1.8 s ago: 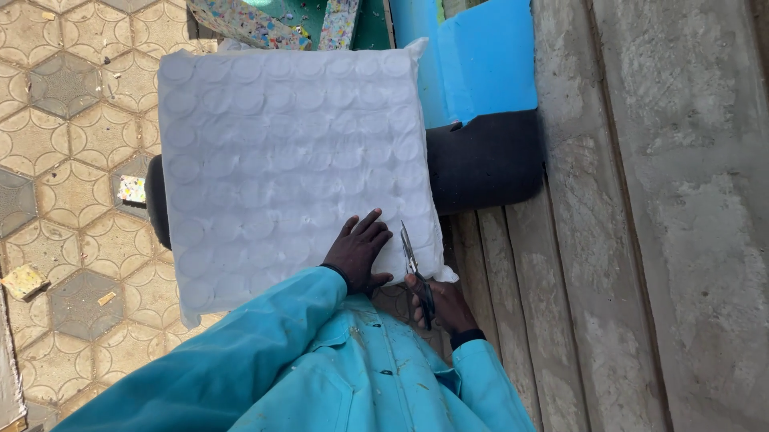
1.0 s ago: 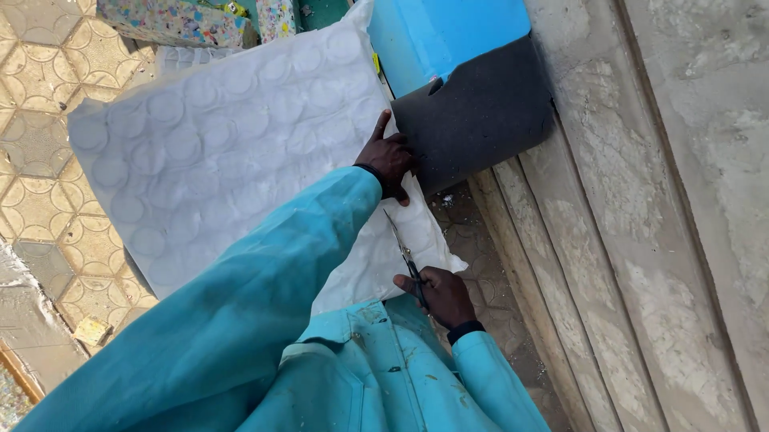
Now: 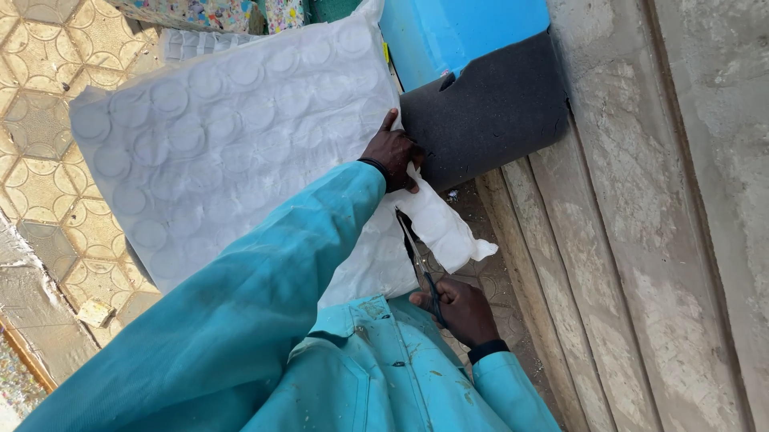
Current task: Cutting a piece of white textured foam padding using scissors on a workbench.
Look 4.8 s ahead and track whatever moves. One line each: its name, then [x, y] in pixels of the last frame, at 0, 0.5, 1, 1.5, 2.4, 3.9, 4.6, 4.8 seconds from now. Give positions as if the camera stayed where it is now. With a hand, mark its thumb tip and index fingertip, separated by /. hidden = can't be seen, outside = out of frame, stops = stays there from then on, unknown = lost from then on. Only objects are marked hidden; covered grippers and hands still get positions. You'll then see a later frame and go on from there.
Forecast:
black-handled metal scissors: [424, 270] [408, 239] [409, 232] [408, 234] [416, 232] [402, 230] [404, 224] [409, 228]
white textured foam padding: [264, 166] [266, 166] [270, 165] [252, 190] stops
left hand: [418, 193]/[413, 168] [417, 191]/[411, 166] [427, 182]/[421, 166] [378, 187]/[372, 155] [393, 208]/[355, 151] [391, 207]/[355, 145] stops
right hand: [413, 296]/[432, 308] [395, 254]/[420, 274] [401, 253]/[406, 273] [398, 259]/[415, 277] [408, 257]/[432, 269] [392, 243]/[411, 266] [395, 242]/[417, 261] [405, 240]/[421, 265]

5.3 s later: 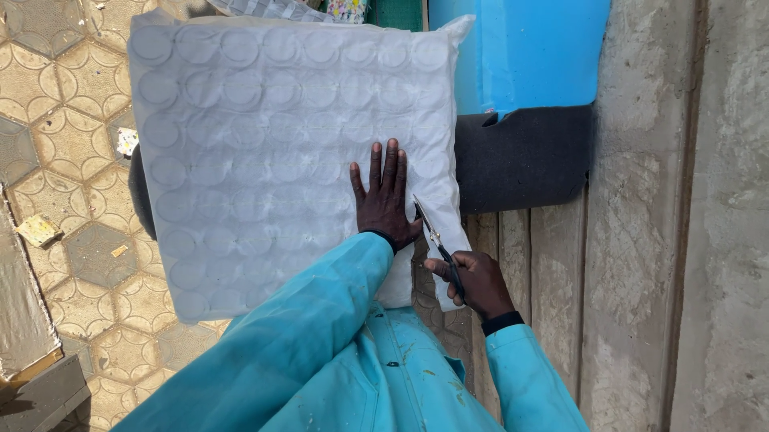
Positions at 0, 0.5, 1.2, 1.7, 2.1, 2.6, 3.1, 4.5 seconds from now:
right hand: [428, 262]/[443, 282] [421, 265]/[431, 290] stops

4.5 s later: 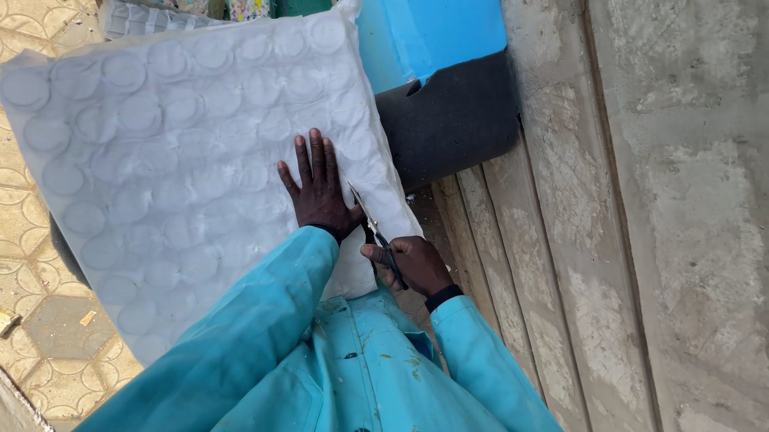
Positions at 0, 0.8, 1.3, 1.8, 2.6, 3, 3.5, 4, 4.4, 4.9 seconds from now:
left hand: [356, 210]/[327, 142] [358, 207]/[327, 141] [357, 207]/[327, 140] [354, 208]/[326, 140] [354, 204]/[323, 143] [356, 204]/[323, 143] [356, 203]/[323, 143] [352, 195]/[324, 143] [345, 193]/[335, 157] [349, 193]/[335, 155]
right hand: [364, 248]/[383, 271] [362, 250]/[383, 274] [361, 250]/[382, 273] [363, 251]/[380, 273] [363, 247]/[378, 275] [371, 245]/[386, 272] [365, 245]/[385, 265] [382, 262]/[399, 279] [365, 245]/[375, 273] [352, 247]/[366, 270]

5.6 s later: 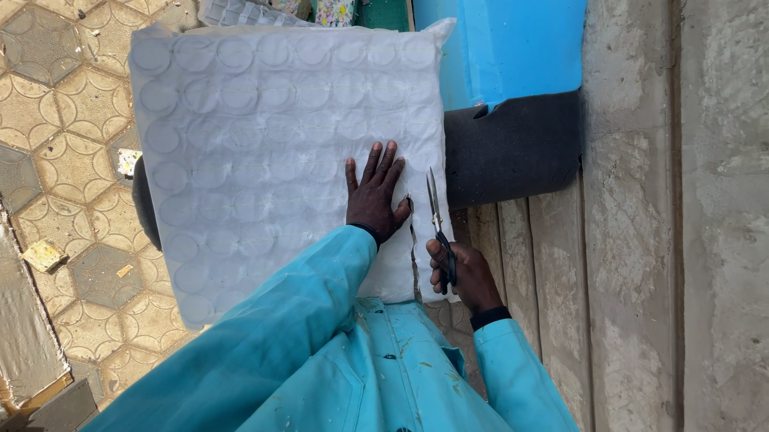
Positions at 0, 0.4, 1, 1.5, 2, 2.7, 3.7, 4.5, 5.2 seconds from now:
black-handled metal scissors: [437, 226] [419, 228] [416, 207] [414, 194] [414, 201] [417, 207] [421, 214] [420, 208] [420, 207]
left hand: [403, 202]/[403, 160] [404, 203]/[403, 161] [406, 203]/[402, 153] [405, 203]/[402, 156] [405, 209]/[402, 156] [408, 204]/[402, 161] [409, 178]/[400, 151] [405, 169]/[399, 143] [404, 166]/[401, 144]
right hand: [427, 239]/[431, 267] [409, 235]/[412, 266] [401, 220]/[410, 243] [404, 207]/[407, 228] [404, 212]/[407, 234] [408, 217]/[411, 241] [408, 224]/[414, 252] [405, 218]/[413, 245] [407, 216]/[413, 244]

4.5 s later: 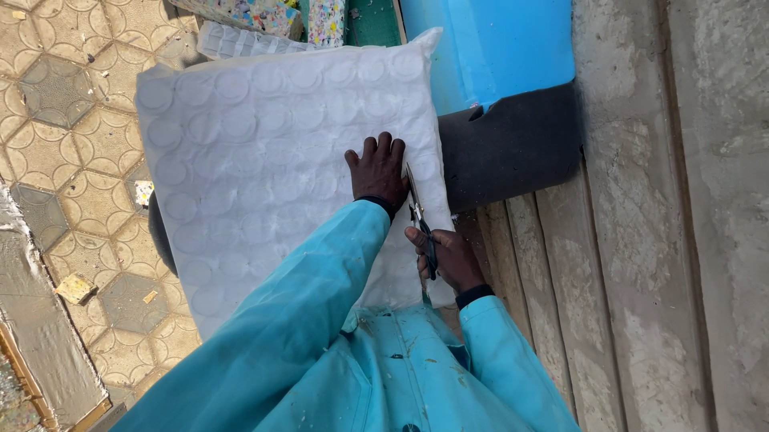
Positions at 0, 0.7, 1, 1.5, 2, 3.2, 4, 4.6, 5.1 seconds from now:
left hand: [403, 179]/[395, 155] [403, 176]/[397, 156] [399, 177]/[393, 160] [399, 179]/[392, 164] [399, 179]/[391, 165] [400, 179]/[391, 179] [393, 180]/[387, 180] [396, 178]/[389, 178] [397, 181]/[390, 163]
right hand: [405, 229]/[416, 254] [407, 227]/[416, 253] [418, 235]/[425, 261] [404, 233]/[414, 260] [405, 231]/[414, 258] [400, 230]/[416, 252] [400, 224]/[410, 252] [398, 216]/[411, 239] [405, 208]/[414, 245]

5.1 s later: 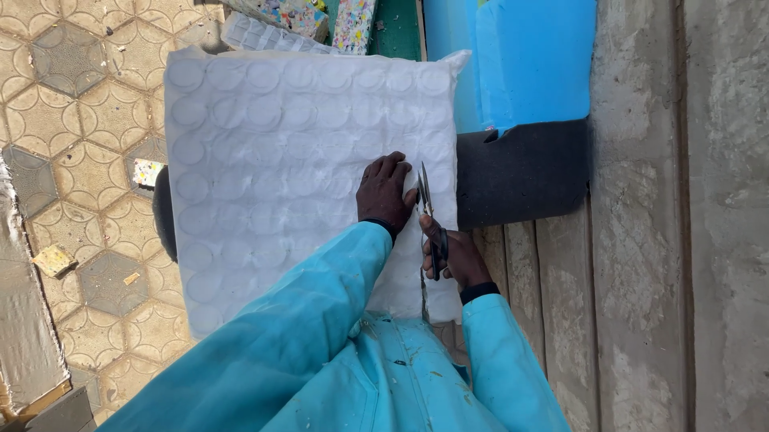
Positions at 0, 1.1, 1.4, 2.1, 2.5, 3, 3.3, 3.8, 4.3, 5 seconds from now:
black-handled metal scissors: [429, 216] [430, 247] [427, 218] [443, 267] [430, 235] [436, 251] [435, 201] [431, 179] [447, 196] [438, 186]
left hand: [411, 190]/[406, 171] [418, 192]/[420, 170] [414, 192]/[423, 169] [422, 201]/[421, 176] [414, 191]/[424, 177] [420, 193]/[429, 164] [418, 188]/[411, 148] [416, 189]/[404, 149] [423, 176]/[428, 131] [446, 151]/[449, 119]
right hand: [421, 216]/[424, 254] [424, 254]/[426, 290] [417, 228]/[422, 263] [430, 278]/[436, 311] [417, 244]/[424, 276] [422, 267]/[428, 296] [433, 208]/[430, 241] [418, 185]/[422, 208] [444, 200]/[439, 236] [443, 215]/[453, 227]

